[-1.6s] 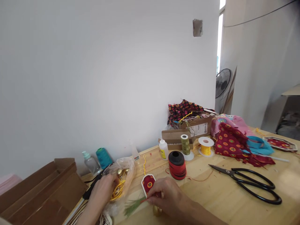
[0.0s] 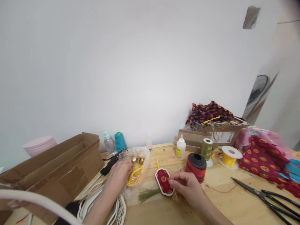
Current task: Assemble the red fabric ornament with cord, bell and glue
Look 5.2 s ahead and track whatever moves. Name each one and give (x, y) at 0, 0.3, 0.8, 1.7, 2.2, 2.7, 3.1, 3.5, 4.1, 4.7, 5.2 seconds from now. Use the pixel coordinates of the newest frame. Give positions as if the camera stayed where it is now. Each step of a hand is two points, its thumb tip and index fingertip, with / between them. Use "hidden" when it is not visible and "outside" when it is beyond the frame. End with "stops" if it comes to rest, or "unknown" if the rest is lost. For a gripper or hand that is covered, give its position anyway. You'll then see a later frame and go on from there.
left hand: (131, 171)/(135, 170) (132, 171)/(133, 174) (131, 164)/(131, 167) (174, 187)/(169, 189) (174, 188)/(172, 184) (169, 181)/(168, 181) (165, 181)/(164, 175) (168, 183)/(166, 177) (167, 180)/(169, 184) (166, 179)/(169, 184) (167, 181)/(166, 187)
right hand: (168, 180)/(168, 184) (167, 181)/(167, 184) (168, 180)/(167, 182) (168, 180)/(167, 181) (168, 180)/(168, 181) (167, 178)/(167, 180) (168, 177)/(167, 181) (167, 180)/(166, 185) (166, 184)/(164, 188) (166, 183)/(165, 186) (164, 185)/(164, 191)

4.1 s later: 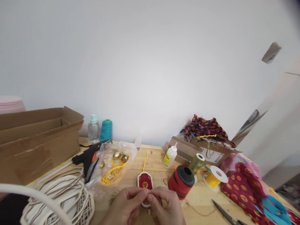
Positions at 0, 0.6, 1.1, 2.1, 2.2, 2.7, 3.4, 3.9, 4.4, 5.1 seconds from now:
left hand: (151, 190)/(151, 195) (149, 189)/(150, 195) (150, 191)/(147, 198) (147, 189)/(146, 197) (146, 186)/(146, 192) (144, 190)/(143, 180) (138, 177)/(141, 179) (142, 183)/(142, 180) (145, 182)/(144, 178) (144, 180)/(146, 183)

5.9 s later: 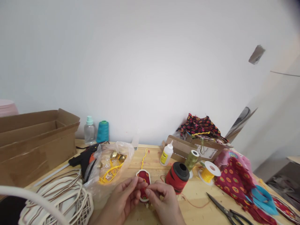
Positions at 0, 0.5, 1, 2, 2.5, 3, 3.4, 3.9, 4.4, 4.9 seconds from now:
left hand: (141, 178)/(142, 180) (141, 178)/(142, 180) (141, 178)/(144, 183) (146, 185)/(147, 182) (145, 182)/(147, 191) (147, 186)/(150, 189) (147, 186)/(150, 193) (147, 187)/(151, 189) (147, 188)/(147, 185) (147, 189)/(146, 186)

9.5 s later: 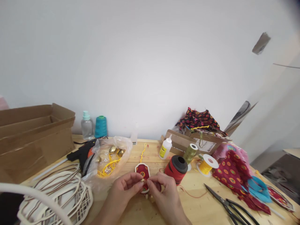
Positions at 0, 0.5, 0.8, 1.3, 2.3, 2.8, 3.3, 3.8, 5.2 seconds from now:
left hand: (145, 182)/(143, 179) (144, 179)/(143, 177) (143, 180)/(143, 176) (146, 183)/(145, 179) (146, 180)/(147, 185) (145, 182)/(146, 183) (144, 180)/(144, 182) (145, 183)/(145, 184) (145, 185)/(147, 188)

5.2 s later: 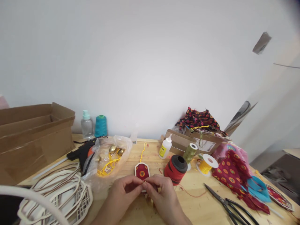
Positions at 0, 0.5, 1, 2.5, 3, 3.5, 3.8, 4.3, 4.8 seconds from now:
right hand: (145, 183)/(141, 189) (144, 183)/(142, 187) (146, 184)/(142, 190) (148, 185)/(144, 196) (147, 183)/(143, 192) (146, 183)/(143, 190) (147, 182)/(145, 189) (149, 178)/(148, 187) (149, 177)/(148, 187)

